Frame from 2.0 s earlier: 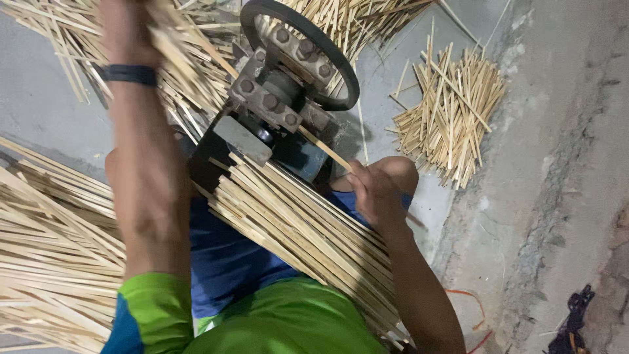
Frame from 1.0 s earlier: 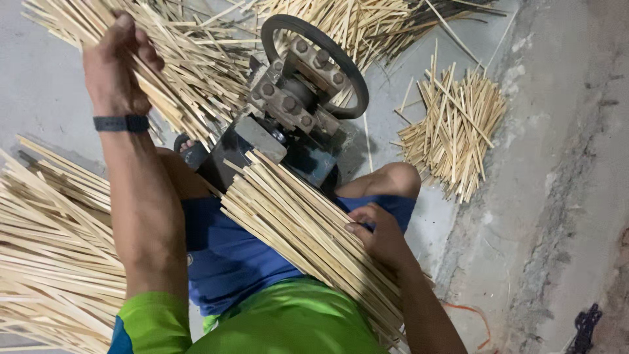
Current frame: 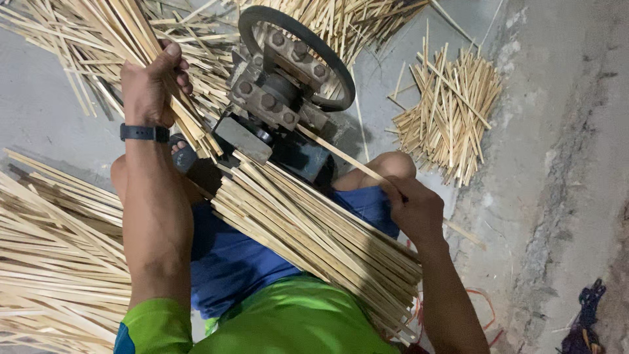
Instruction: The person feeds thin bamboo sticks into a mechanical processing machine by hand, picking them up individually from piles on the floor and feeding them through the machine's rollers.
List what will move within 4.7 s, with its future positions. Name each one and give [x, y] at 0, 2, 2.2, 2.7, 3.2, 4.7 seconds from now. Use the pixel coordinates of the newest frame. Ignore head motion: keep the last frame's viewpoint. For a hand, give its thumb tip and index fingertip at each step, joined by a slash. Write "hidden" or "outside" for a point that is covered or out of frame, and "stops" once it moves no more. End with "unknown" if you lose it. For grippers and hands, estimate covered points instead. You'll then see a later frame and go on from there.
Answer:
bundle of bamboo sticks: [152, 67] [140, 32] [105, 71] [167, 64] [119, 58] [158, 56]
thin bamboo stick: hidden [386, 186] [379, 182] [185, 50] hidden hidden
left hand: [176, 48]/[172, 48] outside [78, 21]/[99, 28] [180, 34]/[179, 30] [75, 23]/[96, 29] [173, 37]/[172, 32]
right hand: [391, 189]/[393, 182] [396, 198]/[395, 187] [383, 191]/[382, 177] [348, 213]/[350, 206] [355, 219]/[355, 215] [353, 177]/[353, 164]

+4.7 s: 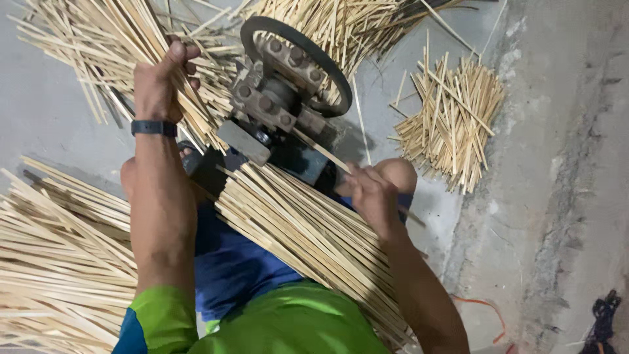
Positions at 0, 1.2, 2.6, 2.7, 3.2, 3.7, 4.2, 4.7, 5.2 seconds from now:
bundle of bamboo sticks: [165, 64] [77, 86] [155, 70] [160, 71] [160, 66] [159, 63] [170, 67] [117, 65] [143, 67]
thin bamboo stick: hidden hidden [380, 183] [380, 183] [365, 179] [348, 171] [188, 59] hidden hidden
left hand: [179, 46]/[179, 42] [40, 56]/[62, 56] [176, 46]/[167, 41] [180, 49]/[169, 39] [174, 46]/[166, 36] [168, 45]/[171, 38] [180, 46]/[178, 42] [118, 37]/[124, 36] [156, 40]/[156, 38]
right hand: [354, 179]/[354, 167] [371, 187]/[369, 186] [402, 195]/[396, 190] [401, 196]/[395, 193] [379, 187]/[378, 185] [355, 185]/[354, 175] [352, 220]/[353, 218] [412, 210]/[410, 202] [406, 204]/[408, 193]

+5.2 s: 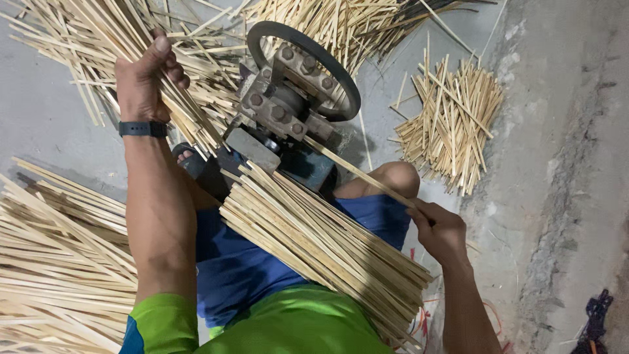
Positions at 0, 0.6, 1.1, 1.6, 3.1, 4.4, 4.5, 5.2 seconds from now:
bundle of bamboo sticks: [152, 67] [161, 72] [168, 76] [176, 44] [500, 143] hidden hidden hidden
thin bamboo stick: [391, 193] [392, 195] [261, 105] [201, 43] hidden hidden hidden hidden
thin bamboo stick: hidden hidden hidden hidden hidden [370, 203] [381, 190] [231, 81]
left hand: [166, 40]/[166, 38] [180, 50]/[175, 45] [178, 50]/[181, 51] [184, 16]/[183, 11] [378, 235]/[368, 187] [242, 195]/[237, 185] [214, 182]/[209, 174] [194, 36]/[207, 40]
right hand: [409, 210]/[411, 199] [411, 210]/[413, 203] [363, 203]/[375, 186] [356, 221]/[355, 218] [461, 189]/[458, 191] [374, 208]/[374, 200] [388, 203]/[386, 194] [349, 221]/[348, 214]

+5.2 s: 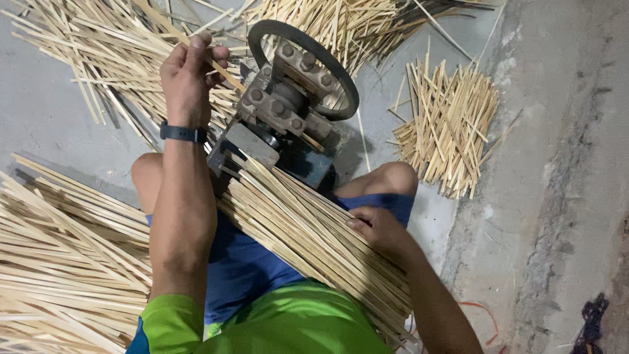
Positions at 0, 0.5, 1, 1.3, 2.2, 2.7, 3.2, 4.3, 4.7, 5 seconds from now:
small bundle of bamboo sticks: hidden hidden hidden hidden [188, 53] [171, 46] [154, 39] [182, 52] [147, 53] [185, 67]
thin bamboo stick: [234, 82] [208, 32] hidden hidden hidden hidden hidden hidden hidden hidden
thin bamboo stick: hidden hidden [378, 188] [379, 188] [216, 66] hidden hidden hidden hidden hidden
thin bamboo stick: hidden hidden hidden hidden hidden hidden [389, 206] [205, 55] hidden hidden
thin bamboo stick: hidden hidden hidden hidden hidden hidden hidden [371, 202] [376, 184] [313, 138]
left hand: [198, 37]/[211, 41] [208, 15]/[218, 25] [91, 26]/[119, 23] [177, 21]/[181, 33] [196, 27]/[207, 42] [116, 2]/[148, 12] [149, 14]/[167, 27] [171, 27]/[192, 38] [134, 26]/[156, 35] [194, 32]/[197, 43]
right hand: [350, 222]/[349, 215] [378, 216]/[378, 210] [384, 196]/[389, 183] [382, 200]/[384, 184] [364, 217]/[368, 213] [375, 221]/[380, 219] [401, 215]/[401, 210] [383, 217]/[381, 217] [385, 189]/[381, 182] [369, 188]/[369, 182]

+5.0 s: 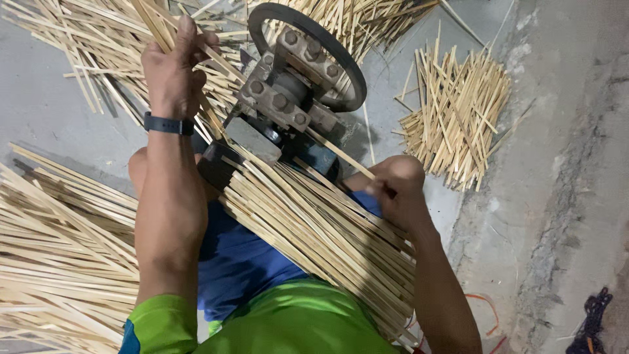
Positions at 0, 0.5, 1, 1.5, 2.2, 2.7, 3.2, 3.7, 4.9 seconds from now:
small bundle of bamboo sticks: [177, 57] [144, 48] [167, 59] [186, 55] [168, 53] [179, 62] [129, 51] [165, 56] [325, 79]
thin bamboo stick: hidden [379, 188] [359, 169] [203, 44] hidden hidden hidden hidden hidden
thin bamboo stick: hidden [355, 196] [355, 196] [371, 198] [373, 179] [257, 93] hidden hidden hidden
thin bamboo stick: hidden hidden hidden hidden hidden hidden [390, 188] [357, 169] hidden
left hand: [186, 19]/[190, 31] [109, 17]/[141, 24] [171, 16]/[176, 28] [182, 18]/[196, 30] [174, 14]/[179, 29] [189, 23]/[193, 37] [89, 13]/[120, 22] [169, 16]/[175, 32] [297, 173]/[276, 152]
right hand: [370, 186]/[369, 179] [380, 195]/[380, 184] [353, 168]/[356, 159] [371, 204]/[372, 197] [381, 182]/[380, 177] [358, 195]/[362, 189] [409, 205]/[410, 199] [366, 187]/[371, 174] [301, 150]/[298, 140]

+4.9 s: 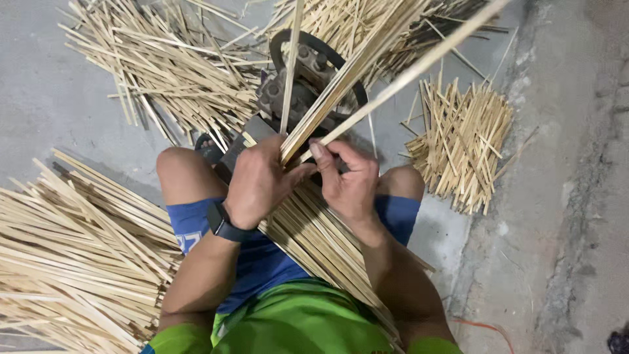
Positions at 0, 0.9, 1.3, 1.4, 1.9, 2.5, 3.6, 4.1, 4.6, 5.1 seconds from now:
small bundle of bamboo sticks: [339, 87] [176, 80] [211, 73] [214, 69] [180, 71] [217, 73] [221, 71] [190, 63] [201, 72] [209, 72]
thin bamboo stick: [405, 79] [377, 188] [268, 96] [238, 66] hidden hidden hidden hidden hidden hidden
thin bamboo stick: hidden hidden hidden hidden [398, 211] [317, 131] hidden hidden hidden hidden
thin bamboo stick: hidden hidden hidden hidden hidden hidden hidden hidden [387, 191] [353, 165]
left hand: [312, 167]/[294, 148] [200, 58]/[193, 73] [245, 52]/[226, 58] [240, 55]/[232, 59] [170, 34]/[177, 49] [235, 49]/[232, 59] [234, 43]/[232, 54] [174, 30]/[186, 36] [210, 39]/[210, 49] [222, 45]/[218, 55]
right hand: [316, 145]/[313, 137] [406, 207]/[401, 204] [368, 205]/[366, 200] [358, 222]/[357, 219] [414, 220]/[411, 216] [369, 197]/[373, 192] [367, 221]/[368, 214] [357, 226]/[359, 219] [397, 199]/[397, 192] [366, 183]/[367, 169]

